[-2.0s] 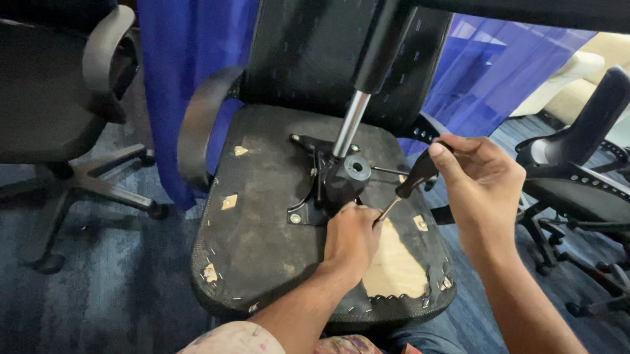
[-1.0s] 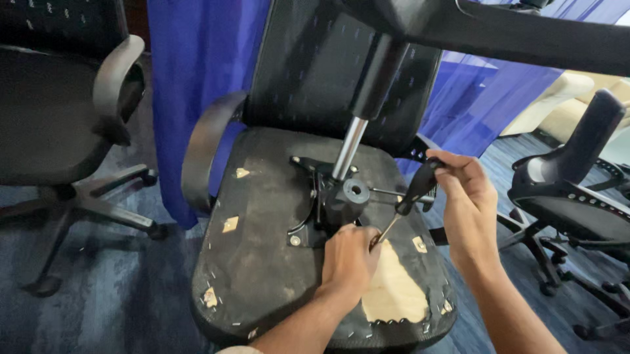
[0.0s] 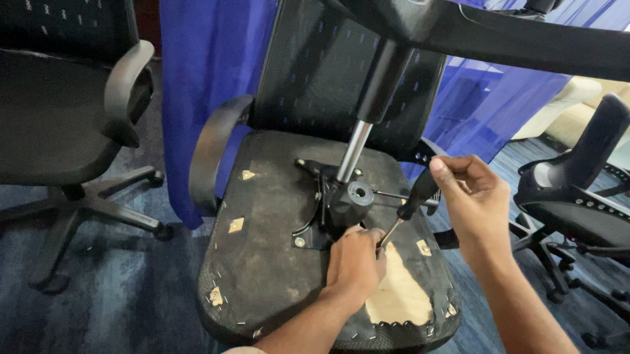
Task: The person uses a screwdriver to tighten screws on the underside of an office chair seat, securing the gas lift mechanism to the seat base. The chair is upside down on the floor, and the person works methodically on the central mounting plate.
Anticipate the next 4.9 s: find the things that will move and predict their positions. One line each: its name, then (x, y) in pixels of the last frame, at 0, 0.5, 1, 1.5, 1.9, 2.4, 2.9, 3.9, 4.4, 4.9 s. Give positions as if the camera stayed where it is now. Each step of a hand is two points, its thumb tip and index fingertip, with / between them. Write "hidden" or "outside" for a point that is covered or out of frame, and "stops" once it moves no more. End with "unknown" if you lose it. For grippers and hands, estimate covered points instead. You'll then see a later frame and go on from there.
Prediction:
right hand: (437, 167)/(435, 167) (442, 170)/(440, 160) (430, 175)/(442, 169) (437, 172)/(439, 169) (434, 170)/(438, 168) (441, 170)/(438, 161) (438, 170)/(438, 164) (443, 172)/(445, 166) (441, 176)/(442, 163) (450, 176)/(452, 167)

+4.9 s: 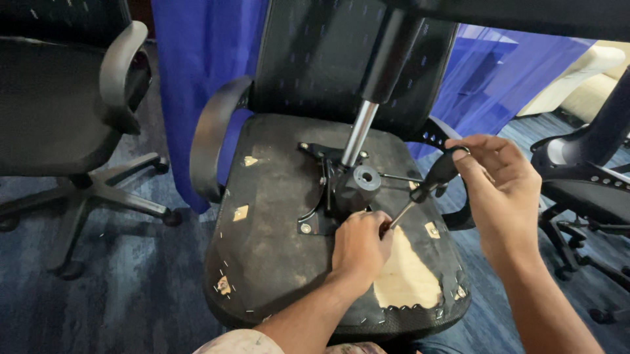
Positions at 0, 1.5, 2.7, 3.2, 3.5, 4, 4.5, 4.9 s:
right hand: (460, 154)/(462, 144) (445, 154)/(460, 153) (451, 161)/(452, 151) (434, 162)/(449, 154) (453, 156)/(458, 152) (448, 154)/(456, 150) (451, 158)/(458, 155) (444, 158)/(452, 160)

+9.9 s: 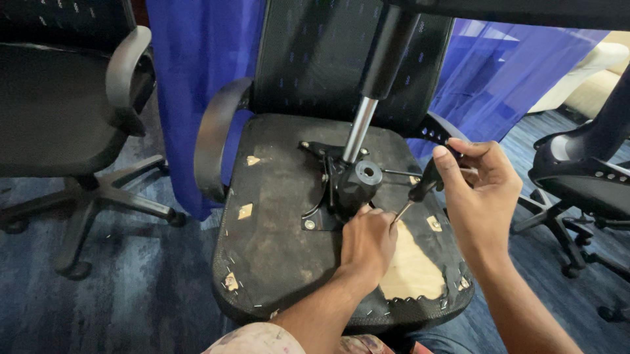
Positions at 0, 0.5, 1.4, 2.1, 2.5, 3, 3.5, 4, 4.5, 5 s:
black-handled screwdriver: (422, 188) (424, 189) (420, 186) (441, 180) (439, 179) (425, 177) (405, 187) (398, 191) (396, 182) (399, 188)
office chair with exposed seat underside and gas lift: (336, 211) (336, 211) (336, 211) (336, 211) (351, 211) (373, 207) stops
left hand: (395, 222)/(392, 222) (394, 225)/(391, 226) (393, 226)/(391, 229) (340, 227)/(325, 195) (350, 227)/(333, 201) (375, 236)/(365, 205) (366, 229)/(366, 223) (384, 227)/(374, 235) (381, 220)/(374, 221) (374, 230)/(375, 221)
right hand: (440, 151)/(452, 151) (438, 148)/(455, 154) (434, 146)/(447, 148) (464, 145)/(483, 136) (473, 138)/(490, 124) (448, 147)/(464, 132) (430, 168)/(438, 141) (419, 177)/(418, 149) (414, 159)/(416, 137) (409, 154)/(423, 146)

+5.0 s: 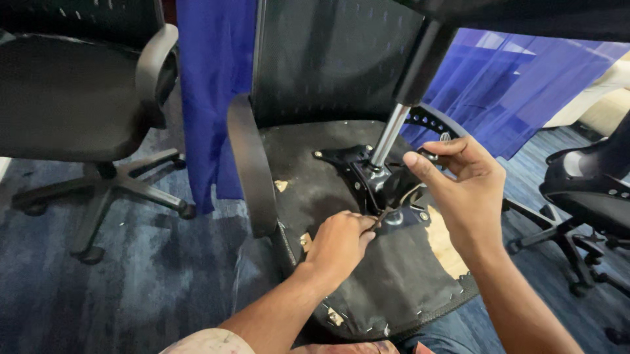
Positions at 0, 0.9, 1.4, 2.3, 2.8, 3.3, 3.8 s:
right hand: (412, 159)/(425, 152) (429, 155)/(423, 145) (415, 151)/(417, 145) (427, 150)/(423, 147) (423, 154)/(427, 150) (432, 152)/(428, 145) (432, 157)/(432, 150)

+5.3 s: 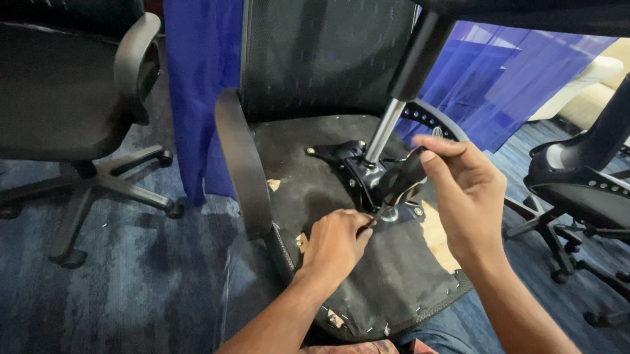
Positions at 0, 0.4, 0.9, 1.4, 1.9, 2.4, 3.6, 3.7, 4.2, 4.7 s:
left hand: (370, 230)/(372, 218) (368, 231)/(371, 219) (365, 230)/(369, 221) (364, 229)/(370, 221) (364, 226)/(372, 220) (363, 226)/(364, 228) (366, 228)/(364, 223) stops
right hand: (428, 159)/(428, 152) (424, 161)/(425, 151) (407, 157)/(428, 155) (411, 151)/(429, 154) (413, 144)/(427, 148) (402, 147)/(428, 153) (427, 152)/(426, 138) (420, 156)/(432, 149) (409, 154)/(423, 153) (412, 157)/(421, 149)

